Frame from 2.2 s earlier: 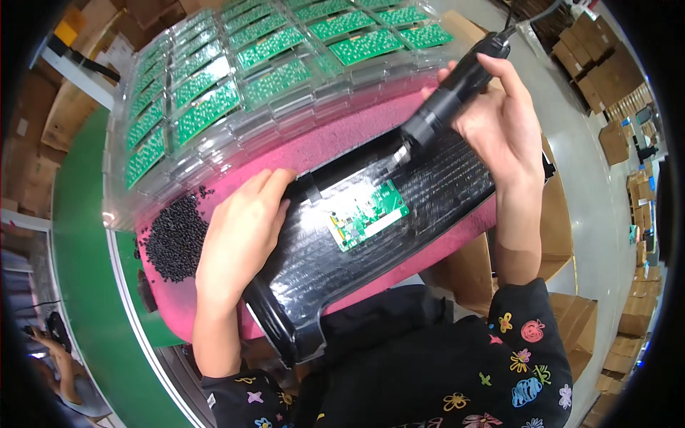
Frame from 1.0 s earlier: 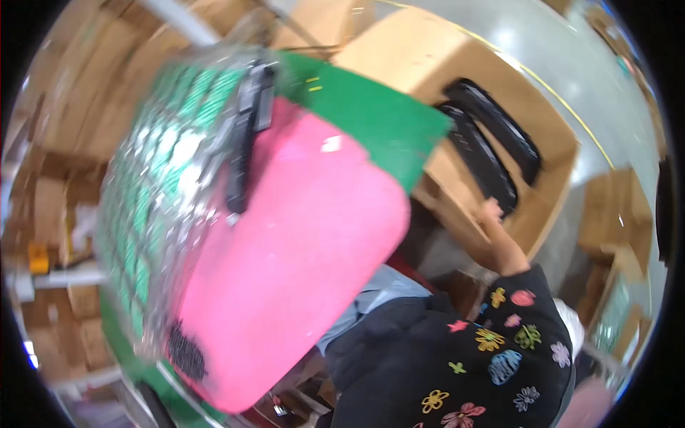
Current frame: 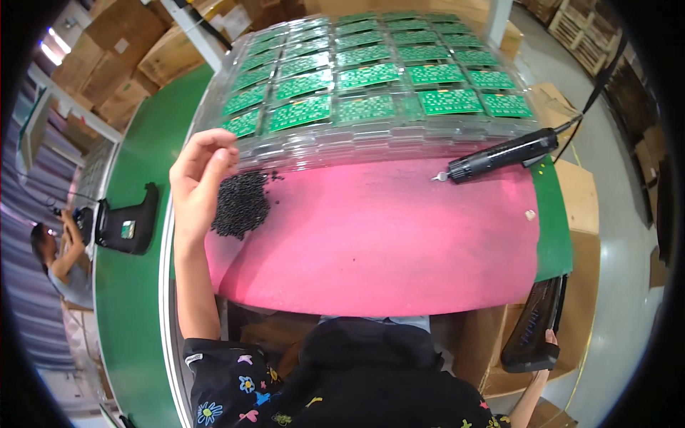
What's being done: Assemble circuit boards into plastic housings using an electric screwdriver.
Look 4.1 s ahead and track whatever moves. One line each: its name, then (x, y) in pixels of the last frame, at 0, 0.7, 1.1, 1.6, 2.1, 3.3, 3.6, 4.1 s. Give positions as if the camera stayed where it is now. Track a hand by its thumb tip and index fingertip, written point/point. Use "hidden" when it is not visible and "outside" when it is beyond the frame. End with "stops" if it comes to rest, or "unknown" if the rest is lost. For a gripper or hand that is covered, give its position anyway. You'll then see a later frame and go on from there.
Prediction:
black electric screwdriver: (501, 156) (501, 156) (501, 156) (501, 156) (501, 156) (501, 156) (506, 155) (489, 127)
black plastic housing: (533, 324) (455, 266) (417, 257) (403, 252) stops
green circuit board: (449, 102) (449, 102) (446, 101) (414, 98) (400, 196) (396, 246) (388, 238) (388, 238)
left hand: (220, 154)/(227, 143) (372, 214)/(385, 175) (339, 204)/(336, 195) (347, 200)/(341, 156) (356, 236)/(363, 181) (350, 256)/(358, 218) (275, 198)/(278, 179) (265, 189)/(272, 183)
right hand: (544, 325)/(540, 323) (552, 320)/(560, 313) (476, 114)/(461, 79) (425, 109)/(417, 34) (428, 232)/(447, 153) (441, 260)/(445, 208) (535, 149)/(536, 129) (509, 97)/(488, 87)

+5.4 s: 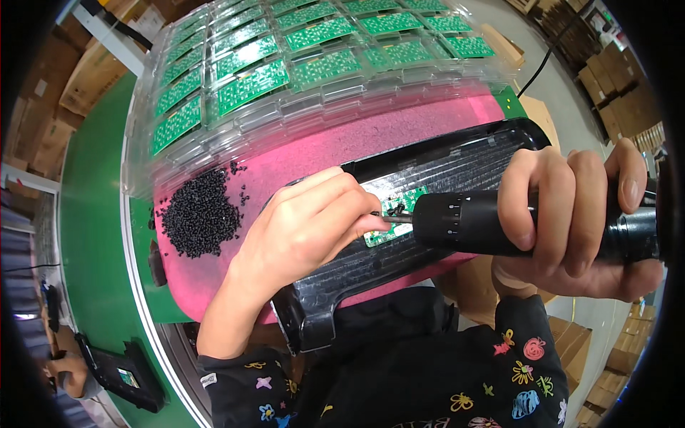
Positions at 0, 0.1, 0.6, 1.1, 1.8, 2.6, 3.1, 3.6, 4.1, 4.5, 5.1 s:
black electric screwdriver: (530, 225) (545, 246) (556, 249) (552, 239) (575, 186) (553, 152) (551, 236) (555, 254) (529, 205) (505, 202) (512, 276)
small bunch of black screws: (392, 213) (403, 225) (408, 224) (408, 223) hidden hidden (409, 245) hidden hidden hidden hidden
left hand: (386, 229)/(370, 212) (394, 238)/(377, 222) (405, 240)/(395, 223) (403, 238)/(393, 219) (378, 227)/(375, 220) (383, 257)/(376, 242) (404, 263)/(395, 237) (401, 242)/(397, 226) (350, 171)/(338, 179) (352, 193)/(346, 188) (364, 223)/(363, 209)
right hand: (632, 291)/(630, 193) (634, 305)/(634, 205) (615, 326)/(631, 234) (609, 317)/(623, 226) (630, 218)/(556, 132) (561, 168)/(489, 123) (654, 244)/(615, 174) (637, 304)/(608, 194) (553, 222)/(450, 140) (481, 250)/(419, 152) (600, 294)/(511, 170)

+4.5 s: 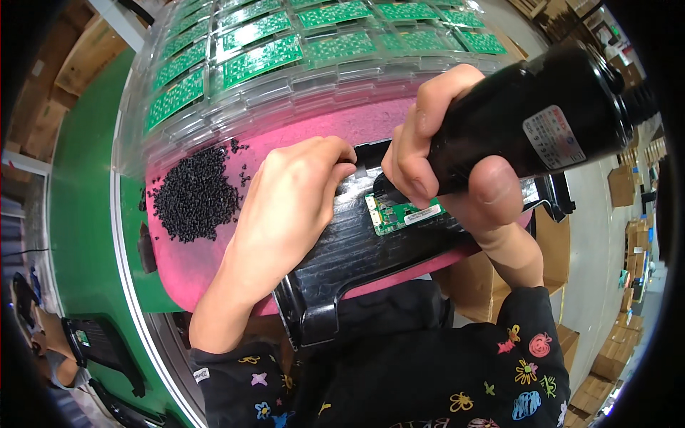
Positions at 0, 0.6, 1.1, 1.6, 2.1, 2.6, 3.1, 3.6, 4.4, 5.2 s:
black electric screwdriver: (508, 126) (527, 168) (538, 216) (527, 207) (511, 229) (516, 191) (514, 229) (546, 244) (560, 191) (486, 105)
black plastic housing: (407, 211) (407, 211) (407, 211) (407, 211) (407, 211) (407, 211) (407, 211) (407, 211) (407, 211) (432, 208)
green circuit board: (405, 210) (405, 210) (405, 210) (405, 210) (405, 210) (405, 210) (405, 210) (405, 210) (405, 210) (378, 221)
small bunch of black screws: hidden hidden (392, 211) hidden hidden hidden hidden (395, 230) hidden hidden
left hand: (349, 164)/(343, 159) (359, 198)/(358, 183) (377, 204)/(384, 194) (370, 179)/(352, 185) (367, 210)/(360, 197) (366, 209)/(359, 199) (366, 219)/(359, 204) (389, 239)/(385, 223) (374, 246)/(388, 194) (296, 198)/(291, 188)
right hand: (490, 175)/(419, 108) (614, 227)/(509, 114) (625, 313)/(595, 183) (573, 295)/(481, 183) (445, 307)/(415, 269) (425, 376)/(375, 230) (455, 355)/(418, 227) (618, 324)/(603, 243) (547, 229)/(525, 169) (612, 201)/(611, 178)

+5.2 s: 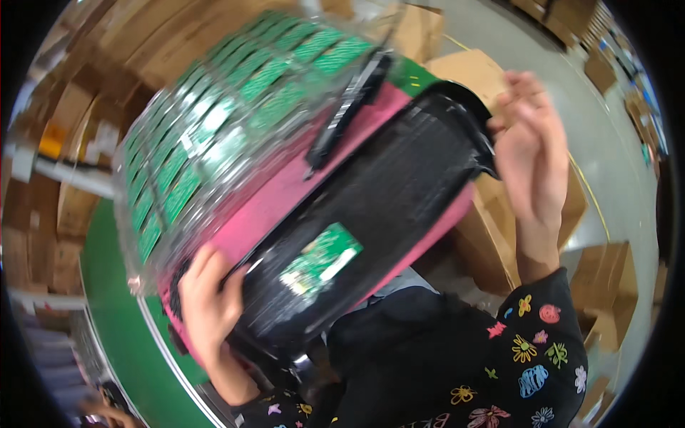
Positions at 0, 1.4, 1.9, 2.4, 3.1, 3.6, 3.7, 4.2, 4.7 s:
black plastic housing: (359, 227) hidden hidden (160, 414) stops
black plastic housing: hidden (507, 178) (481, 201) (522, 173) (367, 229) (362, 235) (362, 235) (359, 241) (359, 241)
green circuit board: (321, 261) hidden hidden hidden (164, 416) stops
green circuit board: (342, 56) (342, 56) (342, 56) (342, 56) (342, 56) (332, 65) (330, 61) (270, 219) (327, 242)
right hand: (524, 98)/(513, 71) (497, 237)/(514, 225) (470, 238)/(473, 237) (510, 236)/(516, 233) (433, 147)/(427, 126) (353, 63)/(311, 44) (352, 59)/(306, 36) (285, 264)/(225, 161) (376, 241)/(346, 203)

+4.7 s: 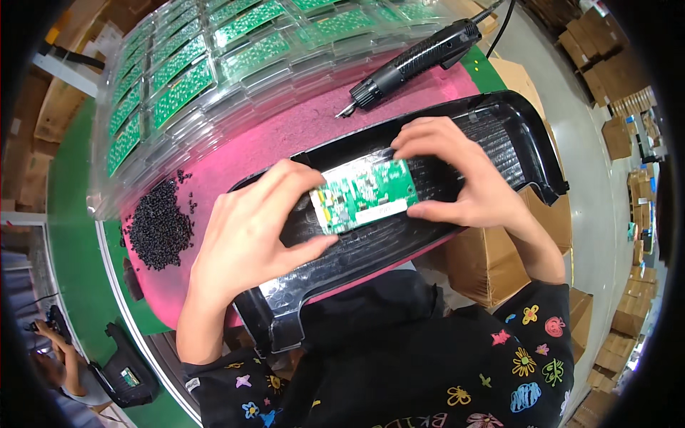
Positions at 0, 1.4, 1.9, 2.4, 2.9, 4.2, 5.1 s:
black electric screwdriver: (415, 64) (408, 63) (429, 32) (424, 195) (397, 290) (495, 119) (461, 88)
green circuit board: (364, 194) (353, 210) stops
left hand: (324, 237)/(319, 183) (195, 199)/(193, 177) (195, 184)/(197, 171) (292, 212)/(296, 198) (321, 228)/(305, 196) (317, 233)/(315, 221) (315, 227)/(311, 221)
right hand: (416, 210)/(402, 156) (450, 38)/(447, 16) outside (656, 161)/(551, 68) (620, 333)/(618, 183) (565, 129)/(452, 90) (404, 169)/(398, 141)

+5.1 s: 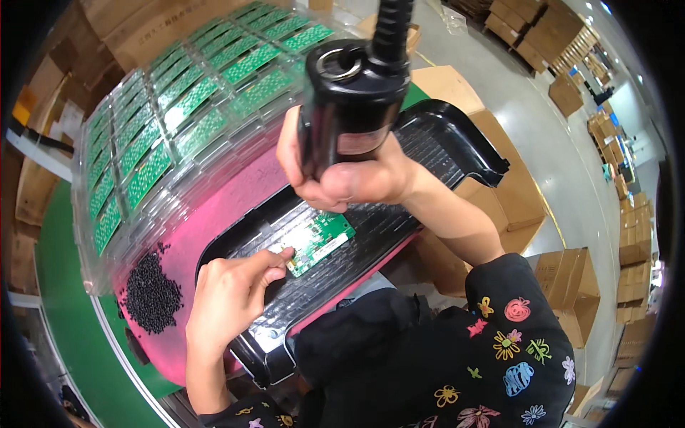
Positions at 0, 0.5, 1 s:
black electric screwdriver: (348, 118) (398, 208) (306, 181)
left hand: (284, 269)/(280, 266) (269, 261)/(268, 251) (246, 231)/(254, 226)
right hand: (308, 197)/(304, 179) (590, 258)/(414, 185) (426, 174)/(279, 161)

